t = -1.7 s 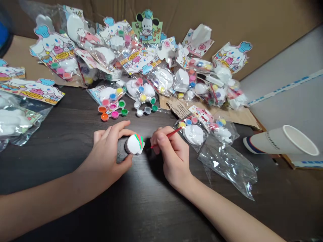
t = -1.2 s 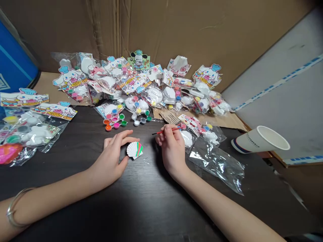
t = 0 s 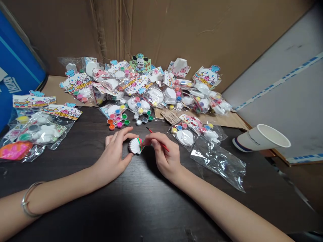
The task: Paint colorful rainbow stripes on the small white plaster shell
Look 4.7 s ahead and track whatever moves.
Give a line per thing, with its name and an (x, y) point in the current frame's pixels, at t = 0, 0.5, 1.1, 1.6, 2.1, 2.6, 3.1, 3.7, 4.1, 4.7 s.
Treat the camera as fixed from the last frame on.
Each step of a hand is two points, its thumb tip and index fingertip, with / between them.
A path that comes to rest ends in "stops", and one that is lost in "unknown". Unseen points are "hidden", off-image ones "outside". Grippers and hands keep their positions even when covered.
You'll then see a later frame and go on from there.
red paintbrush with wet tip: (158, 141) (159, 142) (161, 142) (174, 128) (173, 124) (165, 130) (165, 126) (163, 126) (161, 127) (160, 127)
left hand: (130, 150)/(133, 130) (130, 150)/(133, 131) (131, 151)/(134, 131) (129, 150)/(131, 130) (126, 139)/(126, 132) (127, 141)/(126, 132) (127, 140)/(127, 134) (121, 144)/(127, 136) (119, 145)/(127, 137) (124, 143)/(131, 143)
right hand: (152, 140)/(143, 141) (152, 142)/(144, 145) (154, 142)/(145, 144) (170, 121)/(164, 127) (174, 117)/(165, 124) (167, 117)/(162, 127) (164, 122)/(167, 125) (164, 120)/(162, 125) stops

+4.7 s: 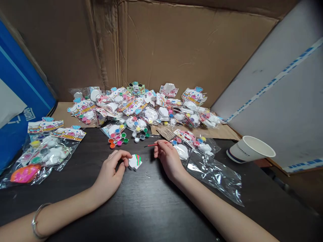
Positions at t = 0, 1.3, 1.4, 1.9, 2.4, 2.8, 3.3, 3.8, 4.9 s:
red paintbrush with wet tip: (156, 145) outside (284, 133) (263, 152) stops
cartoon header card: hidden hidden hidden hidden hidden (95, 120) (85, 123) (69, 121) (136, 192)
clear bag with white plaster figure: hidden hidden hidden hidden hidden (107, 116) (104, 119) (94, 116) (170, 211)
yellow, blue and red paint pot strip: hidden hidden hidden hidden hidden hidden hidden (101, 118) (167, 221)
left hand: (125, 161)/(131, 161) (129, 161)/(132, 165) (129, 160)/(132, 164) (117, 147)/(119, 142) (93, 117)/(92, 116) (95, 118)/(94, 118) (89, 115)/(88, 114) (78, 109)/(88, 112) (150, 161)/(132, 175)
right hand: (157, 139)/(156, 144) outside (304, 131)/(307, 131) (308, 146)/(301, 147) (120, 133)/(118, 136) (111, 127)/(116, 122) (104, 118)/(107, 121) (99, 109)/(101, 110) (148, 178)/(160, 181)

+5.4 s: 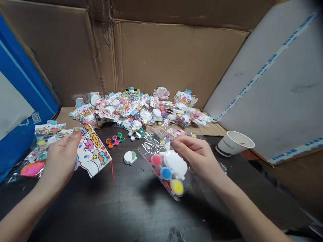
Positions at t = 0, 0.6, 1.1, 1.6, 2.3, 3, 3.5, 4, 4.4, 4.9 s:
clear bag with white plaster figure: (167, 167) (151, 177) (149, 192) (148, 184) (149, 197) (142, 211) (137, 197) (56, 133) (66, 137) (66, 137)
yellow, blue and red paint pot strip: (166, 173) (148, 189) (146, 210) (142, 202) (140, 213) (136, 192) (140, 180) (163, 143) (158, 144) (137, 146)
clean red paintbrush: (161, 178) (141, 188) (138, 207) (133, 196) (131, 207) (134, 179) (135, 170) (156, 152) (158, 152) hidden
left hand: (78, 130)/(78, 142) (85, 136)/(81, 137) (130, 155)/(134, 165) (146, 152)/(144, 165) (152, 159)/(146, 166) (142, 213)/(158, 172) (137, 219)/(151, 180) (73, 132)/(70, 139) (110, 141)/(107, 132) (129, 162)/(130, 143)
right hand: (173, 140)/(178, 151) (156, 156)/(156, 165) (153, 168)/(155, 178) (159, 167)/(155, 171) (149, 196)/(149, 189) (171, 176)/(165, 182) (151, 182)/(142, 181) (165, 151)/(167, 145) (161, 150)/(163, 147) (143, 148)/(139, 147)

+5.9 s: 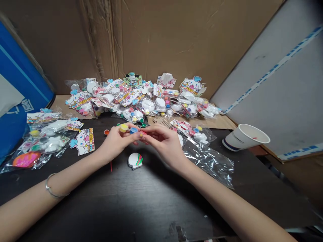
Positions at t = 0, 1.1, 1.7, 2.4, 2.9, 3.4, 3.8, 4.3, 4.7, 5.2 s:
yellow, blue and red paint pot strip: (134, 130) (130, 137) (132, 138) (133, 140) (131, 140) (134, 135) (136, 137) (137, 139) (135, 137) (138, 140)
left hand: (148, 134)/(140, 132) (140, 145)/(136, 151) (141, 148)/(139, 153) (146, 152)/(144, 153) (145, 154)/(139, 153) (140, 145)/(139, 144) (137, 140)/(137, 135) (138, 146)/(139, 139) (138, 143)/(137, 140) (140, 146)/(139, 146)
right hand: (140, 134)/(139, 133) (139, 146)/(138, 155) (142, 145)/(140, 156) (148, 139)/(147, 143) (148, 135)/(150, 141) (149, 133)/(150, 137) (148, 132)/(151, 137) (149, 131)/(153, 138) (149, 130)/(151, 137) (139, 141)/(142, 140)

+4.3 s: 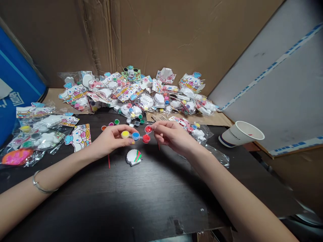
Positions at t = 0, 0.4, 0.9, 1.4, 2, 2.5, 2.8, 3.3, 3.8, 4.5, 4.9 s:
yellow, blue and red paint pot strip: (136, 136) (135, 133) (138, 137) (136, 139) (133, 139) (132, 137) (132, 136) (134, 137) (137, 140) (148, 146) (149, 147)
left hand: (138, 142)/(138, 135) (137, 139)/(136, 136) (140, 142)/(139, 142) (137, 144)/(131, 147) (133, 144)/(128, 147) (131, 143)/(126, 147) (132, 143)/(127, 147) (138, 142)/(138, 140) (139, 147)/(139, 145) (141, 153)/(142, 147) (142, 152)/(142, 148)
right hand: (149, 127)/(152, 134) (150, 126)/(151, 133) (139, 137)/(141, 136) (135, 141)/(143, 143) (132, 137)/(137, 142) (130, 136)/(135, 141) (130, 137)/(135, 141) (143, 130)/(139, 138) (140, 136)/(140, 140) (149, 132)/(151, 138) (150, 134)/(152, 139)

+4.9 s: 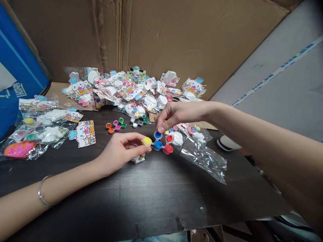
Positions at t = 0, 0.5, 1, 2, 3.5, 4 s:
yellow, blue and red paint pot strip: (157, 145) (155, 145) (153, 145) (141, 137) (150, 135) (144, 139)
left hand: (151, 149)/(151, 146) (147, 144)/(147, 149) (145, 145)/(148, 150) (140, 138)/(136, 151) (142, 141)/(146, 138) (134, 143)/(134, 134)
right hand: (158, 133)/(161, 137) (144, 147)/(146, 142) (144, 149)/(146, 147) (139, 132)/(139, 138) (140, 123)/(142, 126) (135, 133)/(136, 133)

